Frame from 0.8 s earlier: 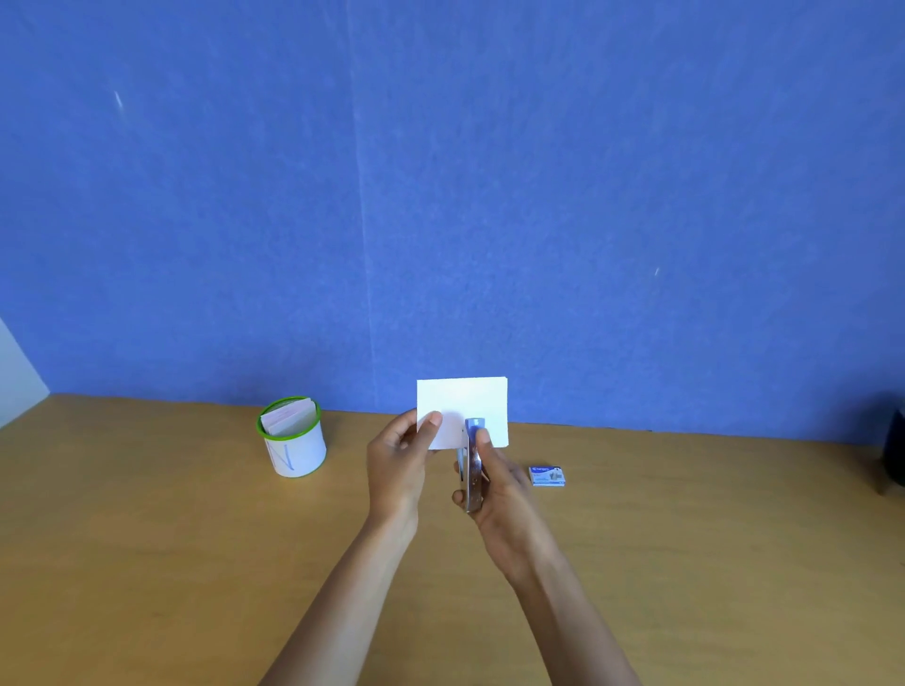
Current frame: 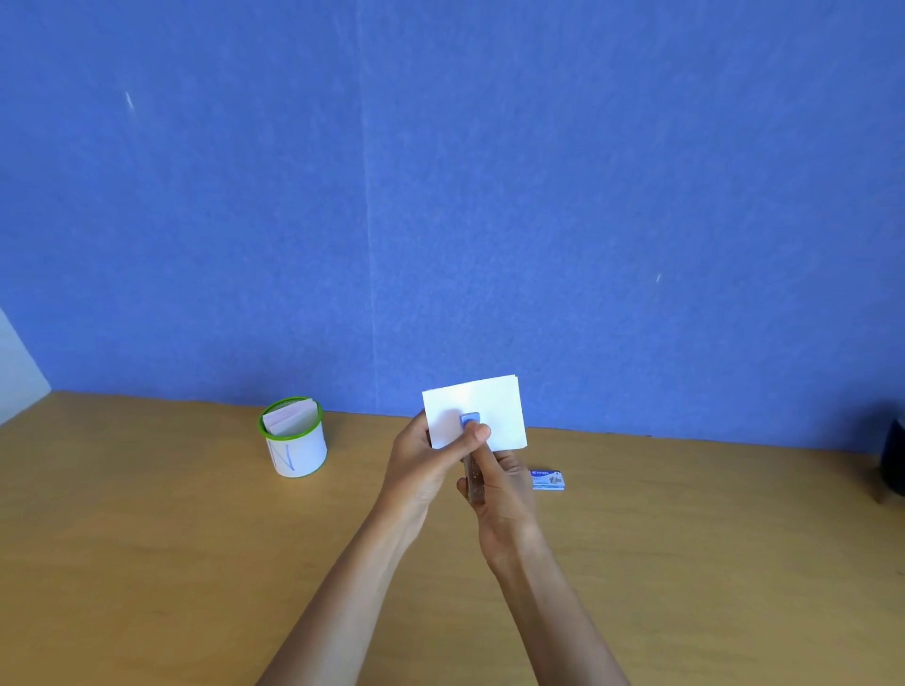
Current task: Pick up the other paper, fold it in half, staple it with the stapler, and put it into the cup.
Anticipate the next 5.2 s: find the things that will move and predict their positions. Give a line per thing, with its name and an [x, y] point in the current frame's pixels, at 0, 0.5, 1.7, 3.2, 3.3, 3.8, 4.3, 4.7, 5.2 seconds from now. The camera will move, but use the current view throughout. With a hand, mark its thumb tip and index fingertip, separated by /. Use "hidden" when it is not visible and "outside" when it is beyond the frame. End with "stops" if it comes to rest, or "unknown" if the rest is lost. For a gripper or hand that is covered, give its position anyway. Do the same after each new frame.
folded white paper: [475, 414] [476, 413] [438, 391] [462, 408] [465, 407] [477, 382] [468, 373] [461, 383] [448, 384]
blue-tipped metal stapler: [474, 460] [475, 458] [481, 441] hidden hidden hidden hidden hidden hidden
left hand: [486, 427]/[475, 414] [483, 427]/[478, 412] [409, 380]/[426, 379] [425, 412]/[456, 407] [426, 408]/[459, 404] [443, 378]/[438, 355] [438, 372]/[443, 355] [389, 356]/[420, 343] [413, 374]/[409, 335]
right hand: [463, 426]/[452, 423] [466, 426]/[453, 425] [476, 431]/[469, 414] [538, 415]/[511, 424] [515, 392]/[485, 400] [505, 381]/[508, 368] [493, 385]/[495, 368] [503, 410]/[492, 392] [490, 387]/[485, 368]

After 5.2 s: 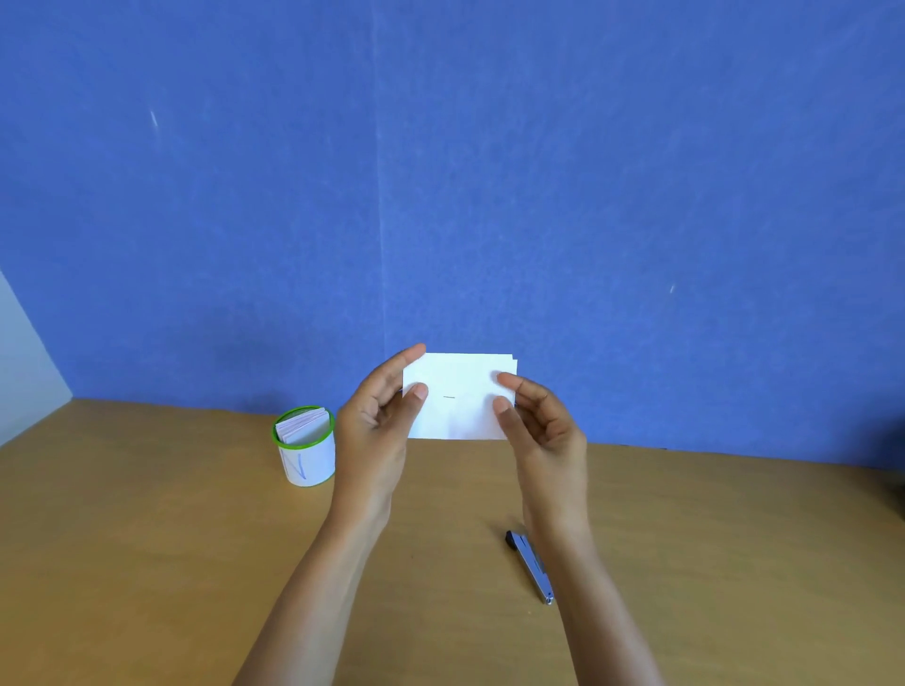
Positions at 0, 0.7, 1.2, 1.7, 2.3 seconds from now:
folded white paper: [460, 396] [351, 395] [305, 414] [314, 422] [321, 417]
left hand: [425, 386]/[422, 346] [322, 389]/[329, 382] [281, 403]/[291, 394] [288, 433]/[306, 401] [335, 419]/[304, 414]
right hand: [502, 399]/[497, 380] [501, 479]/[489, 462] [473, 560]/[468, 540] [473, 549]/[468, 538] [475, 561]/[469, 539]

